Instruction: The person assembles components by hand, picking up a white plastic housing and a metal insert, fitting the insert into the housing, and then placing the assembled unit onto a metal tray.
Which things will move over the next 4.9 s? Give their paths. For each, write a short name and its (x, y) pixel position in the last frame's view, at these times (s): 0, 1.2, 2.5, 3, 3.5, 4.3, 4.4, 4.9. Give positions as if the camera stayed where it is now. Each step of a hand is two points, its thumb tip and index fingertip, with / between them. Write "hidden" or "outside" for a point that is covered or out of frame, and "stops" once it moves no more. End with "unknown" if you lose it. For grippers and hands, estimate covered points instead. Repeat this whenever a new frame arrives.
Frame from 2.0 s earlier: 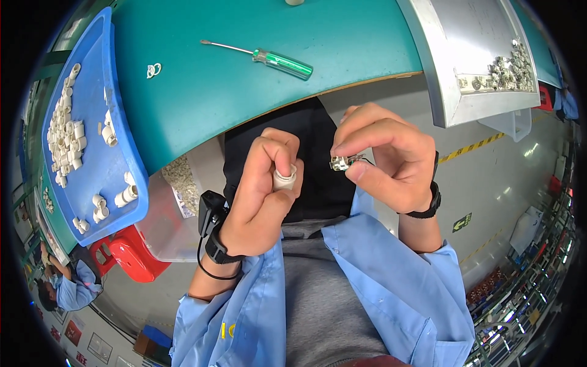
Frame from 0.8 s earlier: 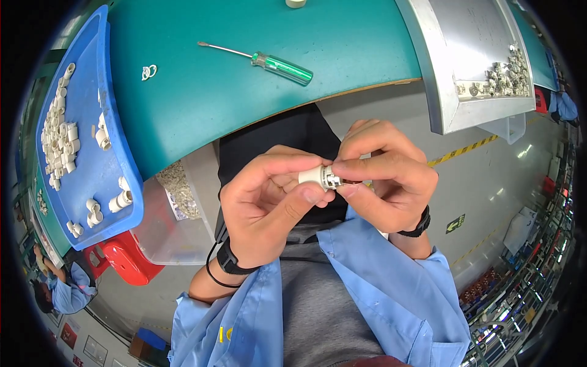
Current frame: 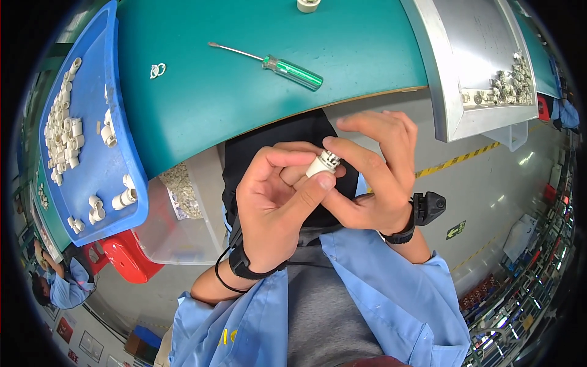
white plastic housing: (318, 169) (269, 147) (325, 223) (279, 149) (275, 149) (270, 145) (268, 137) hidden
metal socket insert: (330, 159) (262, 136) (320, 205) (274, 136) (272, 136) (265, 134) (263, 125) hidden
left hand: (325, 178)/(312, 155) (255, 144)/(286, 150) (305, 220)/(349, 201) (270, 149)/(296, 151) (259, 146)/(294, 149) (255, 143)/(290, 135) (251, 142)/(286, 135) unknown
right hand: (327, 173)/(334, 141) (270, 155)/(271, 126) (313, 201)/(316, 184) (286, 161)/(291, 136) (279, 158)/(287, 131) (275, 157)/(280, 132) (275, 151)/(279, 126) (472, 110)/(484, 94)

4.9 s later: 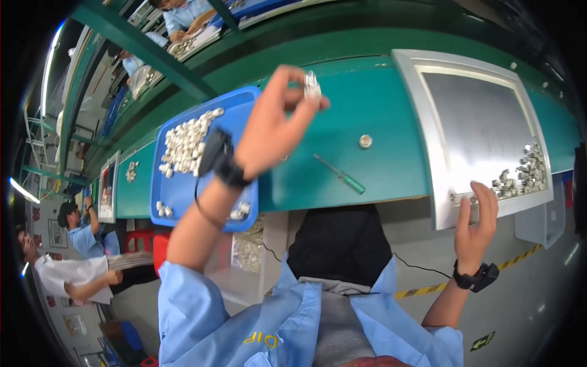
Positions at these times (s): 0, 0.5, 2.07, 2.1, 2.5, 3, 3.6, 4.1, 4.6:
white plastic housing: (313, 94) (337, 47) hidden hidden hidden hidden hidden hidden hidden
metal socket insert: (311, 80) (337, 42) hidden hidden hidden hidden hidden hidden hidden
white plastic housing: hidden hidden (340, 242) (348, 240) (353, 246) (347, 248) (339, 250) (336, 260) (335, 257)
metal socket insert: hidden hidden (412, 240) (403, 240) (373, 250) (363, 238) (363, 257) (365, 256) (365, 251)
left hand: (317, 98)/(313, 86) (337, 50)/(331, 41) (340, 248)/(352, 246) (355, 247)/(365, 243) (364, 247)/(378, 244) (351, 237)/(365, 241) (360, 262)/(363, 249) (362, 263)/(362, 247) (362, 259)/(361, 244)
right hand: (458, 206)/(467, 192) (480, 196)/(482, 184) (410, 236)/(414, 221) (402, 243)/(406, 227) (375, 252)/(379, 241) (364, 242)/(369, 233) (369, 258)/(368, 249) (371, 259)/(374, 248) (363, 259)/(368, 244)

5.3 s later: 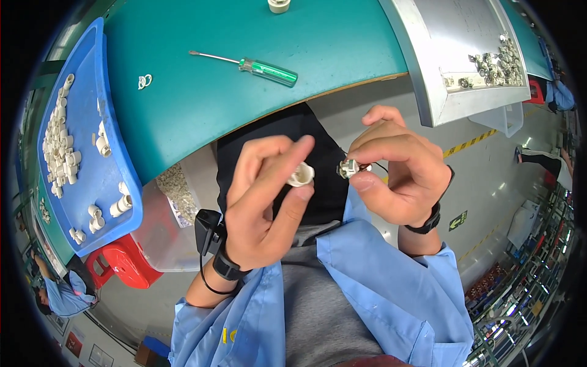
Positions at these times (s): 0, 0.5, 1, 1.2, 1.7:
white plastic housing: (301, 174) (291, 183) (307, 201) (313, 202) (309, 199)
metal socket insert: (349, 168) (307, 188) (324, 204) (327, 204) (326, 193)
left hand: (303, 187)/(309, 152) (300, 179)/(291, 183) (310, 201)/(295, 203) (311, 203)/(304, 204) (322, 205)/(319, 205)
right hand: (351, 178)/(359, 158) (308, 195)/(320, 178) (317, 207)/(331, 194) (325, 210)/(335, 198) (331, 205)/(334, 177)

